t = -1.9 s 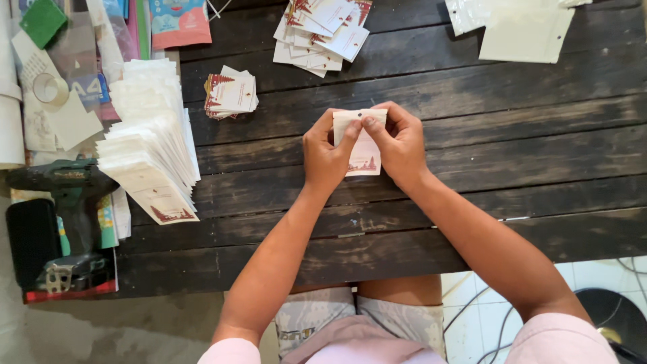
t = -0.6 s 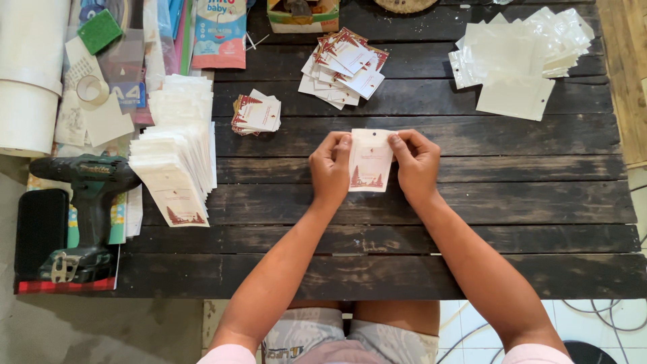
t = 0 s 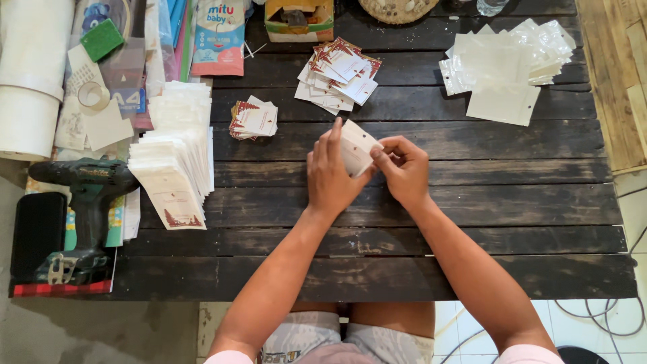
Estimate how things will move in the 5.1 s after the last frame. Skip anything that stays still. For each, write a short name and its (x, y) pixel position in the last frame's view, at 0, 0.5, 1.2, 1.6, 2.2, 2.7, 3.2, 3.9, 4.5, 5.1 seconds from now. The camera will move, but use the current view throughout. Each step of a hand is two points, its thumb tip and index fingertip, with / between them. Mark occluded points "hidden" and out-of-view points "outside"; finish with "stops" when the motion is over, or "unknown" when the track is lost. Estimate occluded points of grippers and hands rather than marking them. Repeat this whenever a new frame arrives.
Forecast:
clear pouch with printed card: (356, 148) (173, 214) (168, 188) (168, 195) (170, 201) stops
clear plastic pouch with white back: (502, 102) (502, 100) (497, 104) (527, 93) (366, 159) (362, 164) (352, 162) (353, 161) stops
left hand: (374, 168)/(339, 118) (207, 203)/(137, 208) (210, 190)/(136, 189) (204, 191)/(121, 200) (383, 189)/(379, 137) (372, 186)/(368, 138) (370, 181)/(357, 141) (369, 177)/(356, 139) (369, 171)/(350, 140) (369, 174)/(348, 140)
right hand: (374, 149)/(376, 145) (491, 110)/(522, 99) (502, 115)/(540, 104) (528, 108)/(537, 108) (377, 158)/(387, 159) (377, 154)/(374, 153) (384, 143)/(382, 136) (378, 162)/(370, 161) (382, 144)/(377, 128) (362, 120)/(373, 109)

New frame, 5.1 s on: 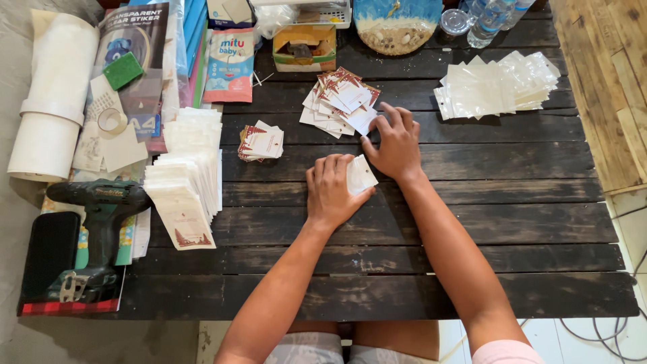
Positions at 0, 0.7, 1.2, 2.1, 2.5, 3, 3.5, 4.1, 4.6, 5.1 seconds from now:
clear plastic pouch with white back: (354, 176) (355, 176) (351, 170) (348, 175) (346, 170) (338, 168) (340, 171) stops
white card with red tree print: (360, 118) (366, 121) (364, 121) (370, 160) (373, 157) (375, 164) (378, 170) (379, 172) (375, 174) (371, 168)
left hand: (372, 192)/(352, 159) (371, 192)/(352, 159) (371, 184)/(347, 153) (368, 190)/(352, 157) (366, 186)/(345, 151) (360, 187)/(342, 146) (360, 192)/(347, 150) (357, 198)/(352, 153) (361, 198)/(355, 155) (358, 194)/(348, 150)
right hand: (364, 141)/(375, 131) (370, 143)/(377, 125) (371, 137)/(379, 126) (369, 177)/(369, 159) (371, 171)/(372, 146) (370, 177)/(372, 146) (375, 184)/(372, 155) (372, 187)/(369, 156) (375, 192)/(369, 159) (388, 163)/(388, 143)

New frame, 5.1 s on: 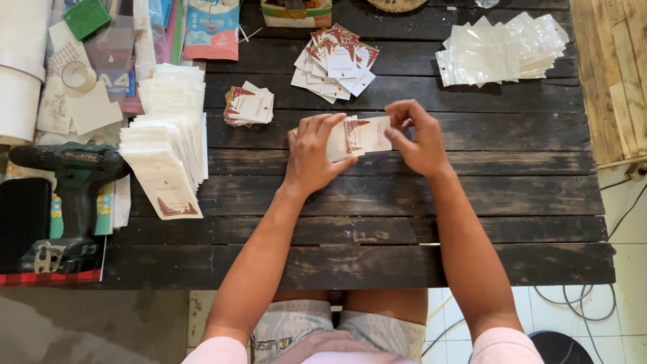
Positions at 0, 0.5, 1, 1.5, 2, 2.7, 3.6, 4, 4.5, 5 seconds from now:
clear plastic pouch with white back: (336, 142) (342, 141) (345, 143) (348, 142) (356, 159) (353, 157) (371, 138) (353, 156) (361, 152) (347, 164)
white card with red tree print: (368, 135) (350, 139) (346, 144) (348, 144) (356, 165) (353, 164) (369, 145) (353, 163) (360, 159) (347, 170)
left hand: (353, 163)/(344, 115) (359, 164)/(347, 118) (362, 165)/(350, 121) (364, 161)/(347, 119) (348, 143)/(344, 136) (346, 132)/(340, 138) (332, 128)/(337, 128) (346, 138)/(343, 138) (346, 141)/(340, 132) (342, 144)/(339, 141)
right hand: (386, 130)/(387, 108) (372, 130)/(374, 126) (357, 148)/(357, 147) (354, 145)/(354, 142) (355, 138)/(356, 128) (357, 131)/(359, 131) (380, 115)/(382, 117) (361, 133)/(362, 131) (370, 129)/(371, 129) (351, 139)/(350, 138)

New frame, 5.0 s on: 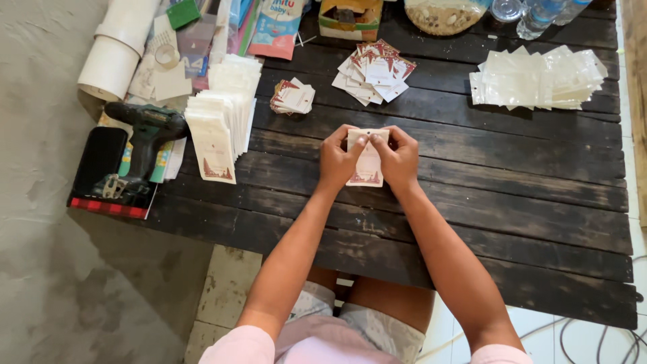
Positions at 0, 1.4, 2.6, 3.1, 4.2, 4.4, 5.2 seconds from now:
clear plastic pouch with white back: (366, 158) (313, 161) (212, 151) stops
white card with red tree print: (365, 164) (314, 166) (213, 157) stops
clear plastic pouch with white back: (510, 79) (510, 79) (509, 81) (511, 88) (373, 129) stops
left hand: (364, 138)/(361, 136) (330, 176)/(286, 147) (224, 158)/(180, 147) (249, 182)/(238, 180) (366, 151)/(375, 100) (378, 154)/(377, 99) (379, 149)/(378, 102)
right hand: (373, 137)/(373, 136) (345, 163)/(339, 152) (483, 104)/(524, 91) (518, 103)/(522, 103) (394, 120)/(387, 121) stops

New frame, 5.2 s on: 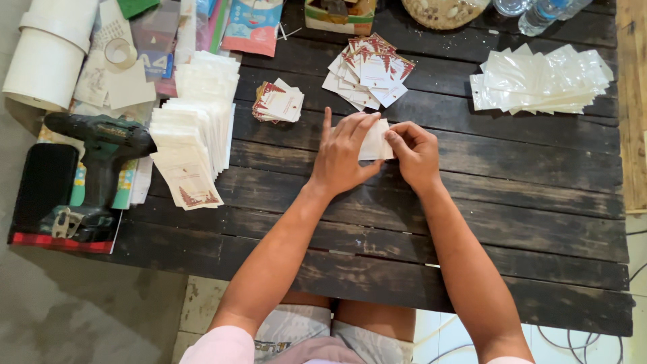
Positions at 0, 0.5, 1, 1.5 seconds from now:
clear plastic pouch with white back: (368, 141) (368, 140) (357, 132) (356, 131)
left hand: (378, 164)/(380, 115) (377, 160)/(374, 113) (374, 153)/(363, 112) (376, 149)/(363, 115)
right hand: (390, 132)/(388, 134) (390, 133)/(393, 130) (398, 108)/(404, 98) (362, 79)/(390, 59)

